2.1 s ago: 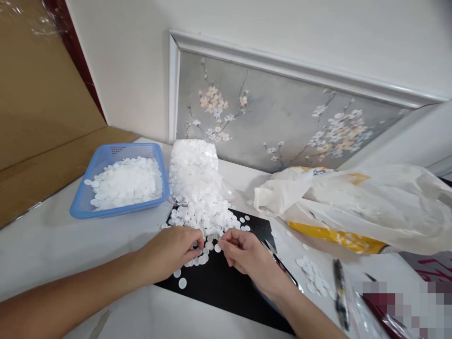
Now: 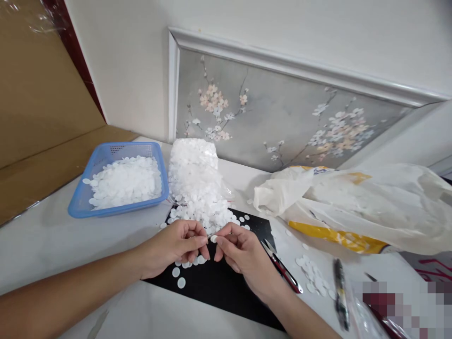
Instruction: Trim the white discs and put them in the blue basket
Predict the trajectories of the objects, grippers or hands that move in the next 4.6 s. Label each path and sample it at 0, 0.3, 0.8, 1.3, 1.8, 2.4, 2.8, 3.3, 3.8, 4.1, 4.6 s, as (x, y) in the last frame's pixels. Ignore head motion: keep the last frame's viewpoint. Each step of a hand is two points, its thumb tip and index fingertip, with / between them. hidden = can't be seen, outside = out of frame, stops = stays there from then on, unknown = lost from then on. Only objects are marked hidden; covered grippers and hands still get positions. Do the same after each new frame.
handful of white discs: hidden hidden hidden hidden hidden (185, 251) (188, 249) (193, 247) (192, 238) (192, 233) (196, 241)
left hand: (213, 237)/(205, 245) (215, 245)/(205, 245) (192, 235)/(188, 224) (203, 230)/(200, 235) (204, 238)/(201, 243) (212, 235)/(202, 244) (205, 243)/(201, 240) (219, 235)/(209, 248) (221, 231)/(212, 233) (212, 236)/(212, 237) (218, 232)/(217, 236)
right hand: (214, 235)/(217, 243) (210, 239)/(210, 244) (218, 236)/(220, 239) (215, 238)/(212, 238) (214, 234)/(220, 245) (216, 233)/(227, 246) (213, 233)/(221, 246) (214, 236)/(216, 237) (217, 231)/(222, 234) (266, 235)/(268, 235) (333, 311)/(324, 304)

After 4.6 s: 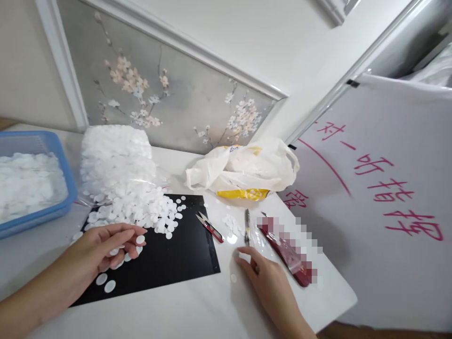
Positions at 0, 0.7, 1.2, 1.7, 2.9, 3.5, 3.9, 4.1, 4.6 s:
handful of white discs: (115, 250) (103, 254) (98, 245) (103, 246) hidden hidden hidden hidden hidden
handful of white discs: hidden hidden (152, 237) (141, 238) hidden hidden hidden hidden hidden
left hand: (142, 231)/(145, 235) (129, 227)/(125, 240) (108, 216)/(126, 223) (95, 215)/(122, 215) (4, 178)/(15, 183) (102, 293)/(117, 273) (114, 291)/(114, 271) (114, 291)/(111, 271) (95, 243)/(117, 257)
right hand: (241, 254)/(238, 253) (241, 254)/(239, 254) (139, 217)/(148, 227) (159, 201)/(135, 211) unknown

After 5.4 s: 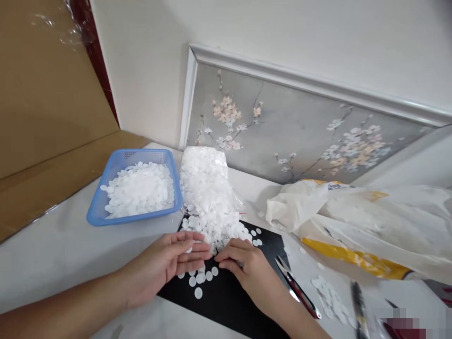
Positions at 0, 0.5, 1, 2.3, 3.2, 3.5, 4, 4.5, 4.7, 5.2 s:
left hand: (195, 235)/(202, 236) (194, 236)/(198, 233) (198, 245)/(199, 244) (205, 261)/(198, 263) (201, 248)/(200, 252) (195, 240)/(184, 253) (177, 263)/(179, 262) (175, 256)/(180, 254) (184, 269)/(184, 262) (185, 269)/(179, 267)
right hand: (221, 259)/(213, 265) (224, 270)/(222, 274) (213, 272)/(209, 283) (231, 252)/(237, 254) (212, 267)/(210, 273) (205, 277)/(204, 280) (204, 272)/(204, 273) (211, 269)/(205, 266) (198, 267)/(191, 269) (204, 257)/(211, 266)

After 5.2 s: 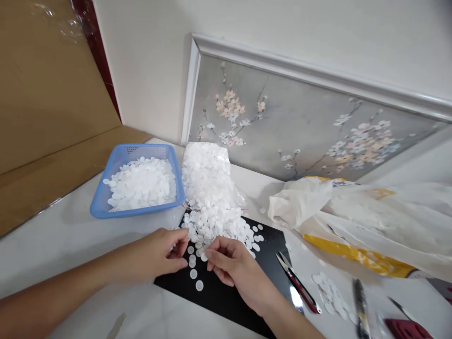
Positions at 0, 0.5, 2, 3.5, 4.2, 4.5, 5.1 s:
left hand: (186, 262)/(180, 259) (192, 256)/(191, 257) (181, 256)/(182, 252) (195, 252)/(193, 256) (194, 258)/(187, 260) (195, 241)/(196, 241) (195, 247)/(196, 253)
right hand: (205, 250)/(212, 259) (206, 254)/(200, 255) (216, 251)/(213, 250) (221, 237)/(227, 249) (217, 244)/(220, 254) (221, 235)/(225, 247) (217, 253)/(217, 257)

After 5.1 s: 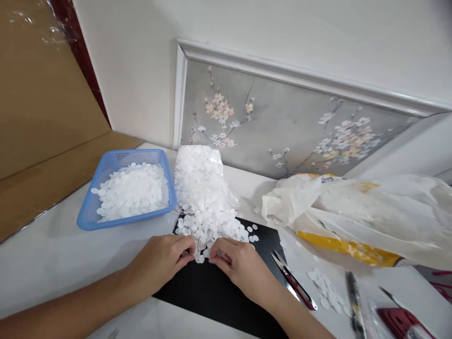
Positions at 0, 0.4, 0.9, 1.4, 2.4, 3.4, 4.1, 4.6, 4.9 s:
left hand: (190, 254)/(191, 260) (197, 255)/(190, 255) (191, 254)/(192, 256) (192, 250)/(195, 253) (202, 247)/(194, 257) (203, 248)/(197, 251) (190, 258)/(193, 267) (191, 253)/(200, 262) (191, 252)/(199, 258)
right hand: (213, 258)/(212, 263) (214, 247)/(226, 251) (204, 258)/(203, 253) (216, 244)/(218, 249) (209, 243)/(216, 253) (231, 222)/(229, 232) (218, 258)/(217, 262) (218, 259)/(213, 263) (215, 271)/(208, 268)

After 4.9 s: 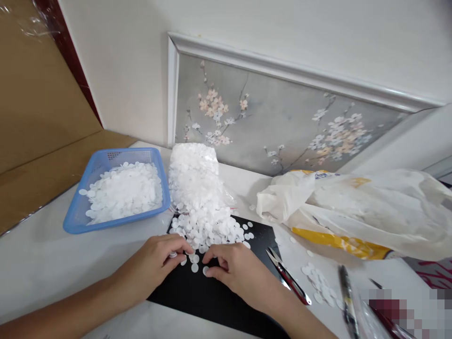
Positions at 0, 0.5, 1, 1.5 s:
right hand: (209, 272)/(202, 269) (200, 276)/(198, 269) (202, 267)/(200, 269) (225, 265)/(215, 267)

